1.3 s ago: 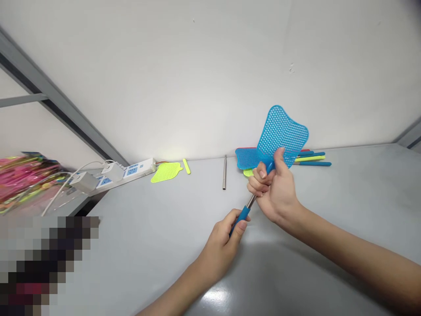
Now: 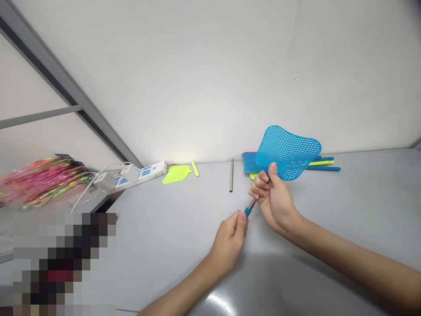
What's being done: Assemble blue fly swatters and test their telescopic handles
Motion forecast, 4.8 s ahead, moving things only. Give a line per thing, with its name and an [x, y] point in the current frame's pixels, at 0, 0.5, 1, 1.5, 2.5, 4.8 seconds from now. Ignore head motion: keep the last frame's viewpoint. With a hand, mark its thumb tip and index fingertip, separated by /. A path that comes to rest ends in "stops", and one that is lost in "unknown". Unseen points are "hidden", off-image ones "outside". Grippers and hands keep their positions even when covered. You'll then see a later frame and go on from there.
blue telescopic fly swatter: [262, 184] [264, 196] [251, 207] [247, 205] [204, 203] [241, 205]
left hand: [247, 215]/[248, 234] [250, 218]/[253, 243] [255, 224]/[267, 237] [260, 235]/[261, 238] [221, 199]/[226, 205] [232, 198]/[233, 209]
right hand: [278, 160]/[269, 181] [275, 166]/[269, 188] [244, 172]/[243, 188] [237, 184]/[233, 196] [236, 215]/[223, 192] [234, 200]/[246, 211]

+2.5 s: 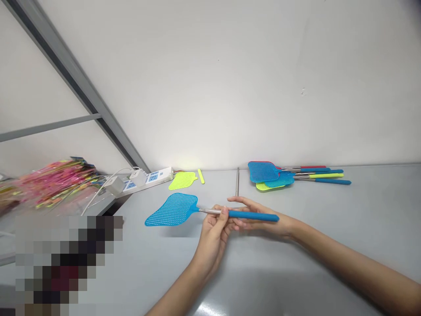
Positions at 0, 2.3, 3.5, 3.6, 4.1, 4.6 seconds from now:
blue telescopic fly swatter: [212, 212] [249, 216] [256, 217] [256, 217] [257, 217] [253, 215]
left hand: [229, 209]/[234, 215] [239, 207]/[239, 219] [232, 209]/[229, 224] [232, 209]/[229, 224] [247, 220]/[249, 249] [244, 213]/[248, 206]
right hand: [244, 226]/[230, 201] [241, 210]/[253, 223] [246, 209]/[257, 228] [246, 209]/[257, 228] [244, 209]/[253, 227] [242, 212]/[253, 225]

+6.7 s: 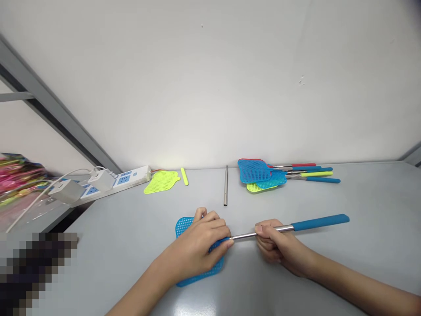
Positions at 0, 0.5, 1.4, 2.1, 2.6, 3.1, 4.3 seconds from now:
blue telescopic fly swatter: [258, 233] [258, 241] [258, 241] [254, 230] [254, 229] [254, 231] [254, 224]
left hand: [232, 244]/[224, 253] [230, 249]/[245, 253] [233, 238]/[230, 249] [228, 229]/[225, 237] [235, 235]/[244, 229] [236, 232]/[235, 239] [224, 223]/[222, 232]
right hand: [255, 229]/[274, 242] [250, 235]/[263, 262] [246, 236]/[263, 254] [250, 224]/[266, 244] [250, 223]/[260, 244] [250, 226]/[265, 247] [255, 220]/[272, 237]

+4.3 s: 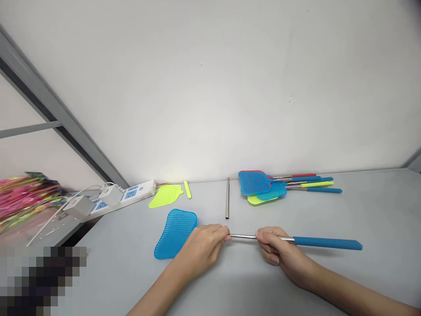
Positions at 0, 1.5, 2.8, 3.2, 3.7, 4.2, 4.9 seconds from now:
blue telescopic fly swatter: [255, 237] [245, 250] [236, 229] [240, 241] [238, 237] [237, 236] [238, 233]
left hand: [226, 236]/[224, 246] [234, 251]/[228, 258] [218, 230]/[214, 235] [237, 245]/[239, 244] [239, 242]/[231, 248] [236, 239]/[227, 245] [236, 237]/[226, 241]
right hand: [257, 233]/[274, 250] [254, 245]/[274, 268] [260, 227]/[276, 244] [255, 234]/[271, 254] [252, 233]/[271, 253] [253, 230]/[270, 249] [255, 228]/[272, 247]

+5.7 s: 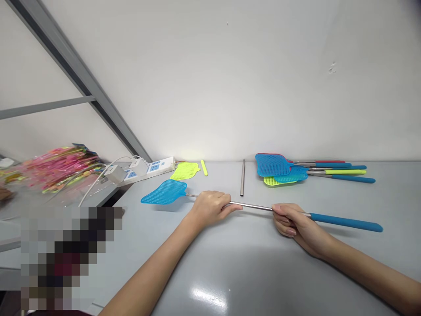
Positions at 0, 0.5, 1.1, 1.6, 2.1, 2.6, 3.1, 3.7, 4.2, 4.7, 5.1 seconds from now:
blue telescopic fly swatter: [255, 206] [252, 201] [251, 199] [248, 200] [252, 201] [257, 200] [259, 197] [234, 205] [234, 202] [227, 201] [234, 199]
left hand: [239, 208]/[223, 209] [229, 200]/[212, 203] [222, 198]/[207, 201] [216, 197]/[199, 200] [215, 196]/[199, 199] [213, 194]/[197, 198] [221, 194]/[211, 196] [262, 214]/[246, 214] [242, 206]/[231, 208] [230, 205]/[214, 204] [230, 202]/[216, 204]
right hand: [274, 207]/[291, 221] [278, 202]/[293, 217] [279, 202]/[295, 217] [279, 202]/[297, 215] [289, 202]/[308, 215] [305, 202]/[327, 216] [306, 198]/[326, 215] [290, 210]/[310, 226] [293, 210]/[313, 227] [302, 207]/[323, 226] [308, 204]/[329, 222]

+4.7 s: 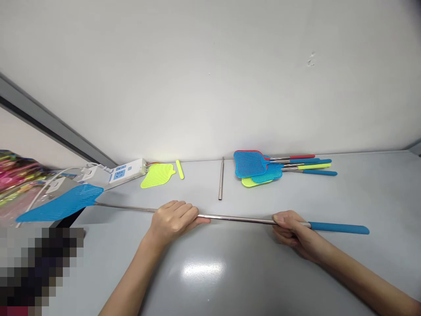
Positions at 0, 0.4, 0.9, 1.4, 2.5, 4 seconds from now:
blue telescopic fly swatter: [203, 216] [210, 212] [207, 208] [219, 220] [203, 222] [189, 223]
left hand: [206, 219]/[188, 220] [206, 214]/[191, 218] [216, 211]/[214, 210] [227, 222]/[221, 220] [227, 225]/[223, 221] [232, 228]/[221, 228]
right hand: [275, 217]/[293, 231] [280, 212]/[297, 227] [282, 211]/[295, 230] [280, 207]/[293, 234] [284, 209]/[293, 232] [258, 216]/[260, 243]

